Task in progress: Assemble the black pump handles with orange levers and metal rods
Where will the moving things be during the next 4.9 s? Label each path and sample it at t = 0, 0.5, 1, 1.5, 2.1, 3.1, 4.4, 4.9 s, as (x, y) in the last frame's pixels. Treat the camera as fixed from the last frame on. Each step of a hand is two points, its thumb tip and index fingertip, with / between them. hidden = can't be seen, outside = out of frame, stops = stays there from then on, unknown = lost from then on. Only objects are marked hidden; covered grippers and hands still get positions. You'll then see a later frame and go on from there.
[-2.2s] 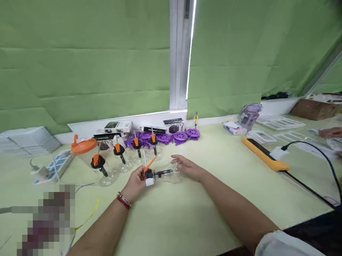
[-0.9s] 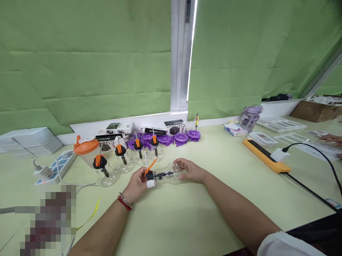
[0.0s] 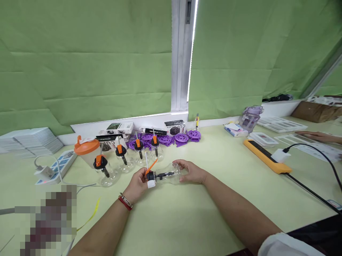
glass dispenser with black and orange pump: (164, 174) (163, 174) (163, 174) (162, 171) (162, 172) (161, 173) (183, 148) (180, 145)
black pump head with orange lever and metal spout: (100, 163) (100, 163) (100, 163) (100, 163) (100, 163) (100, 163) (100, 163) (104, 157)
clear glass bottle: (108, 178) (108, 178) (108, 178) (108, 178) (108, 178) (108, 178) (107, 174) (110, 169)
black pump tube: (106, 174) (106, 174) (106, 174) (106, 174) (106, 174) (106, 174) (105, 171) (109, 167)
left hand: (157, 182)/(151, 177) (158, 183)/(152, 176) (157, 183)/(151, 176) (156, 181)/(151, 173) (155, 180)/(151, 172) (156, 181)/(150, 174) (114, 165)/(84, 164) (117, 165)/(104, 157)
right hand: (179, 182)/(173, 164) (178, 166)/(172, 170) (179, 182)/(173, 163) (179, 173)/(172, 158) (178, 169)/(172, 166) (177, 172)/(172, 163) (182, 154)/(183, 146) (182, 151)/(183, 144)

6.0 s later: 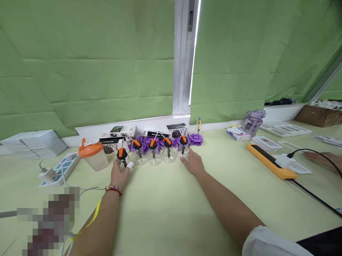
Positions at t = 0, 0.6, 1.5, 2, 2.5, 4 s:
black pump head with orange lever and metal spout: (122, 154) (120, 169) (148, 177) (146, 178) (145, 177) (134, 175)
clear glass bottle: (126, 166) (132, 187) (147, 203) (145, 204) (144, 204) (142, 196)
black pump tube: (126, 164) (131, 185) (147, 198) (144, 199) (144, 199) (140, 192)
left hand: (132, 164)/(124, 159) (129, 180)/(128, 172) (150, 176)/(151, 172) (148, 175)/(149, 173) (146, 174)/(148, 173) (135, 172)/(136, 168)
right hand: (182, 157)/(189, 148) (172, 171)/(175, 179) (167, 168)/(169, 171) (165, 168)/(169, 173) (165, 172)/(167, 171) (163, 175)/(162, 171)

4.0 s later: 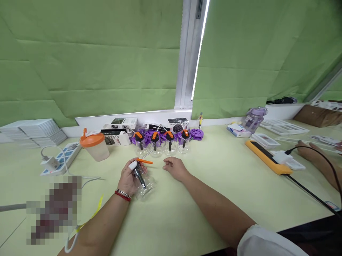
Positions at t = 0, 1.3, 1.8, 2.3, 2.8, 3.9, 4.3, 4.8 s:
black pump head with orange lever and metal spout: (136, 166) (140, 170) (145, 172) (146, 174) (140, 171) (148, 175) (154, 173) (156, 173)
clear glass bottle: (144, 185) (158, 177) (160, 176) (164, 180) (173, 172) (206, 153) stops
black pump tube: (142, 181) (156, 175) (159, 176) (162, 178) (156, 171) (163, 175) (170, 170) (168, 172)
left hand: (138, 162)/(138, 159) (139, 162)/(143, 170) (145, 163)/(145, 173) (145, 163)/(146, 173) (140, 163)/(141, 171) (148, 165)/(151, 172) (157, 182)/(149, 163) (161, 175)/(159, 171)
right hand: (164, 167)/(163, 163) (165, 188)/(165, 163) (170, 188)/(161, 188) (169, 176)/(168, 166) (184, 176)/(177, 173) (173, 180)/(165, 174) (172, 172)/(169, 177) (169, 173)/(168, 169)

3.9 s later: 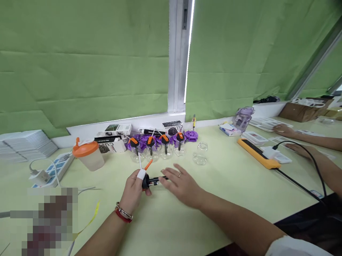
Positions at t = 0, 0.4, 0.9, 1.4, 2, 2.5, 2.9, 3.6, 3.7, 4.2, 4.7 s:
black pump head with orange lever and metal spout: (145, 181) (151, 178) (154, 179) (153, 179) stops
black pump tube: (160, 180) (167, 174) (165, 176) stops
left hand: (145, 170)/(148, 178) (154, 187)/(146, 168) (158, 179)/(156, 176) (157, 180)/(156, 178) stops
right hand: (171, 183)/(162, 178) (169, 175)/(166, 181) (166, 177)/(166, 173) (163, 177)/(161, 174) stops

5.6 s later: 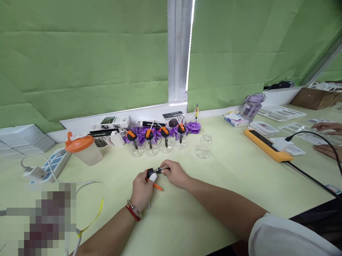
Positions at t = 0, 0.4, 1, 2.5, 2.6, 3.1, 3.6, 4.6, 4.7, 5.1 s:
black pump head with orange lever and metal spout: (150, 174) (150, 174) (150, 173) (150, 173) (150, 173) (148, 179) (149, 181) (154, 178) stops
black pump tube: (163, 169) (163, 170) (162, 170) (163, 169) (163, 169) (163, 173) (164, 176) (169, 173) stops
left hand: (155, 173)/(155, 174) (154, 174)/(154, 175) (155, 174)/(154, 174) (155, 173)/(155, 173) (155, 173)/(155, 173) (150, 174)/(148, 180) (142, 169)/(146, 168) (159, 179)/(162, 177) (159, 179)/(162, 178) (161, 178)/(157, 175)
right hand: (163, 171)/(161, 169) (163, 171)/(161, 166) (163, 171)/(161, 168) (163, 171)/(161, 169) (163, 171)/(161, 167) (163, 175)/(162, 176) (164, 177)/(163, 178) (168, 177)/(167, 177) stops

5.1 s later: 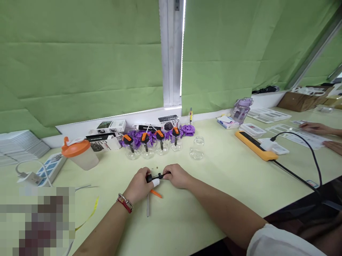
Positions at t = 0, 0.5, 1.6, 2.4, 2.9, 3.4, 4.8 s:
black pump head with orange lever and metal spout: (150, 178) (147, 173) (144, 176) stops
black pump tube: (164, 174) (164, 172) (176, 165) stops
left hand: (157, 180)/(152, 177) (153, 176)/(153, 173) (153, 174)/(148, 165) (161, 173)/(165, 173) (165, 166)/(169, 165) (173, 170)/(176, 168) (170, 173)/(175, 170)
right hand: (164, 177)/(163, 178) (164, 176)/(161, 177) (176, 166)/(175, 168) (176, 167)/(175, 167) (173, 164)/(169, 163) (172, 160)/(166, 157) (177, 160)/(173, 158)

